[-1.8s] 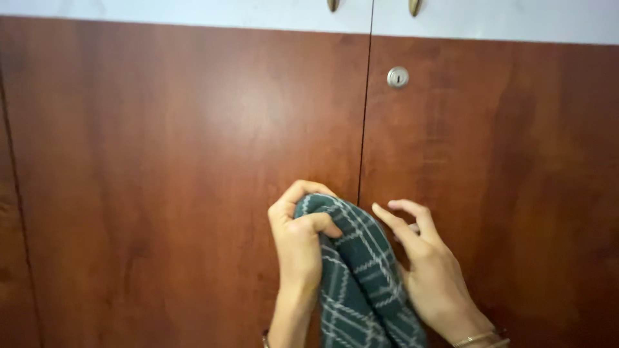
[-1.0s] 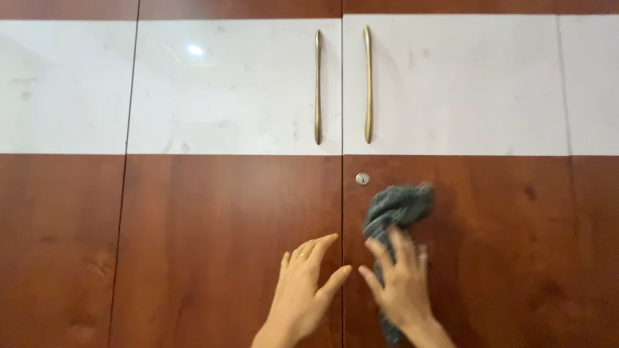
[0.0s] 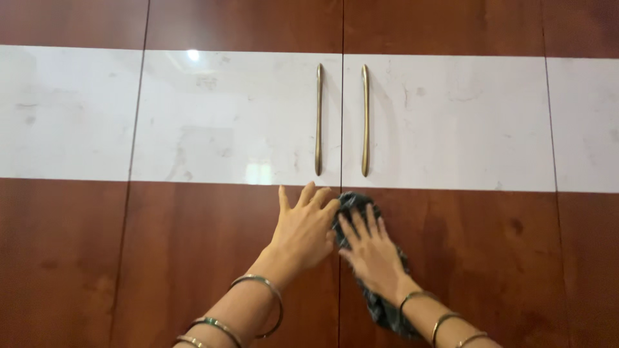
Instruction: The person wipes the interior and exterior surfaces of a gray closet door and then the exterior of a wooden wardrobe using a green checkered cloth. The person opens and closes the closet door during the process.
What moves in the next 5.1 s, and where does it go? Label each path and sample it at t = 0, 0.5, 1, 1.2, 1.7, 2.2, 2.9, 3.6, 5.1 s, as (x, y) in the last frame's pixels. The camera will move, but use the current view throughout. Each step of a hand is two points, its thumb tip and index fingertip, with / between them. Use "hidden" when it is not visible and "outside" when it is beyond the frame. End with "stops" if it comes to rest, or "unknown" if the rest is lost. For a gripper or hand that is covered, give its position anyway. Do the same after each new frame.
green checkered cloth: (375, 261) (365, 266) (387, 283) (467, 244) (527, 237) (578, 243) (504, 277) (368, 249) (348, 270)
left hand: (331, 235)/(336, 200) (362, 169)/(352, 154) (375, 199)/(360, 172) (395, 227)/(384, 195) (459, 246)/(449, 201) (463, 249)/(457, 206) (450, 246)/(449, 202) (312, 248)/(293, 204) (296, 258)/(286, 219)
right hand: (343, 247)/(347, 211) (328, 239)/(335, 203) (350, 255)/(344, 223) (452, 213)/(465, 184) (502, 210)/(514, 177) (556, 207)/(577, 176) (477, 252)/(478, 217) (336, 258)/(314, 222) (334, 240)/(346, 208)

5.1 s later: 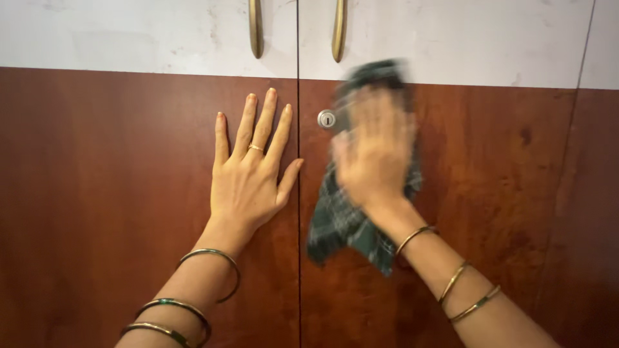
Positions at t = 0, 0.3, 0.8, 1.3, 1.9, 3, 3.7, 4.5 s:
green checkered cloth: (366, 174) (415, 155) (398, 186) (465, 173) (598, 231) (516, 171) (488, 169) (423, 186)
left hand: (298, 160)/(284, 106) (300, 167)/(287, 112) (302, 169)/(290, 119) (405, 191)/(394, 135) (436, 196)/(426, 143) (442, 214)/(417, 149) (369, 216)/(338, 159) (348, 210)/(325, 167)
right hand: (349, 135)/(370, 90) (382, 132)/(393, 86) (363, 184)/(349, 148) (437, 168)/(429, 132) (576, 190)/(605, 152) (468, 167)/(485, 126) (459, 179)/(474, 137) (382, 184)/(371, 152)

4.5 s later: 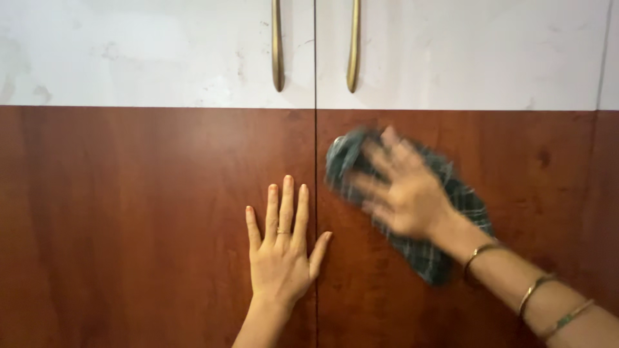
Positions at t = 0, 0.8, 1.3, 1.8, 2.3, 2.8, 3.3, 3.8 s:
green checkered cloth: (408, 201) (377, 175) (394, 156) (458, 155) (464, 202) (467, 189) (562, 271) (577, 312)
left hand: (327, 231)/(299, 185) (287, 232)/(270, 192) (290, 230)/(276, 190) (300, 232)/(279, 194) (300, 236)/(285, 196) (416, 267)/(411, 212) (443, 261)/(441, 207) (449, 263)/(445, 211)
right hand: (364, 199)/(351, 165) (334, 177)/(329, 137) (344, 152)/(344, 111) (424, 135)/(437, 98) (436, 205)/(433, 177) (431, 182)/(437, 142) (529, 235)/(556, 194) (546, 272)/(573, 235)

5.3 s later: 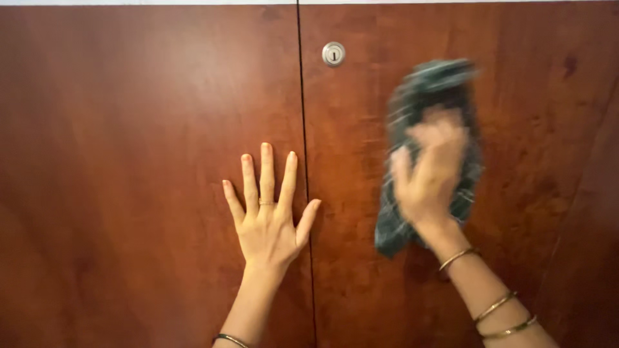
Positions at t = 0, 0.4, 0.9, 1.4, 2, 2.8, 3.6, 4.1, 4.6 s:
green checkered cloth: (429, 159) (364, 206) (354, 210) (339, 191) (405, 202) (521, 199) outside outside outside
left hand: (315, 195)/(289, 153) (393, 207)/(348, 157) (371, 211)/(357, 157) (360, 195)/(338, 139) (419, 213)/(414, 154) (542, 213)/(554, 149) outside outside outside
right hand: (402, 155)/(412, 136) (395, 207)/(378, 185) (425, 259)/(443, 211) (425, 286)/(428, 245) (456, 274)/(523, 240) (525, 341)/(608, 285) outside/(604, 320) outside outside

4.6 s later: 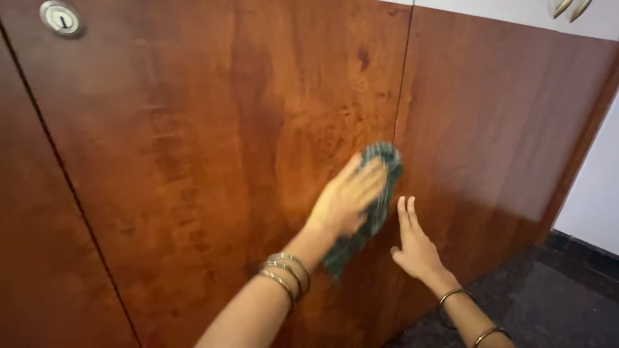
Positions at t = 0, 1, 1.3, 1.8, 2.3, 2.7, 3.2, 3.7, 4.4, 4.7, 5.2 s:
green checkered cloth: (364, 208) (293, 236) (263, 205) (220, 288) (139, 266) (118, 276) outside outside (204, 294) (200, 303) (234, 303)
left hand: (364, 217)/(384, 173) (295, 240)/(321, 194) (276, 217)/(286, 165) (232, 293)/(242, 243) (163, 253)/(105, 220) (148, 273)/(99, 238) outside/(123, 335) (167, 345)/(156, 301) (222, 302)/(214, 254) (213, 305)/(213, 263) (263, 311)/(277, 271)
right hand: (398, 252)/(406, 198) (343, 255)/(365, 202) (339, 257)/(359, 202) (304, 259)/(334, 211) (252, 276)/(279, 224) (222, 318)/(242, 254) (228, 337)/(234, 280) (229, 342)/(232, 302) (280, 315)/(300, 270) (282, 321)/(286, 290) (289, 331)/(287, 308)

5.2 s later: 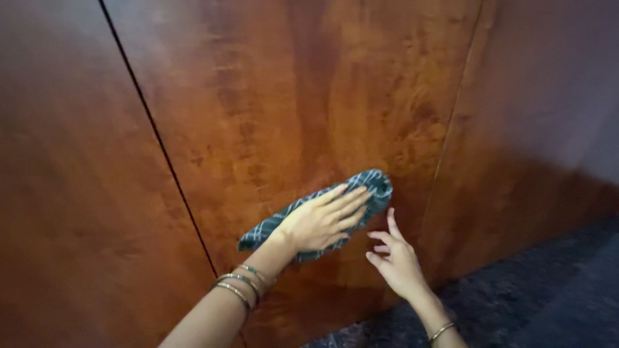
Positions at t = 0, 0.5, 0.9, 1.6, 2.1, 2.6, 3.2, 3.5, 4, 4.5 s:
green checkered cloth: (324, 217) (385, 139) (422, 202) (422, 232) (415, 253) (431, 245) (414, 241) (389, 265) (331, 265) (318, 208)
left hand: (350, 230)/(368, 195) (411, 148)/(420, 98) (449, 204)/(477, 168) (443, 233)/(469, 204) (434, 253)/(461, 229) (443, 242)/(466, 221) (422, 239)/(445, 217) (408, 265)/(430, 245) (344, 262)/(361, 236) (331, 214)/(328, 185)
right hand: (370, 255)/(371, 235) (421, 240)/(455, 206) (453, 270)/(477, 222) (451, 282)/(457, 252) (452, 284)/(457, 259) (458, 282)/(465, 265) (446, 290)/(448, 273) (436, 294)/(437, 278) (373, 276)/(379, 252) (358, 270)/(368, 241)

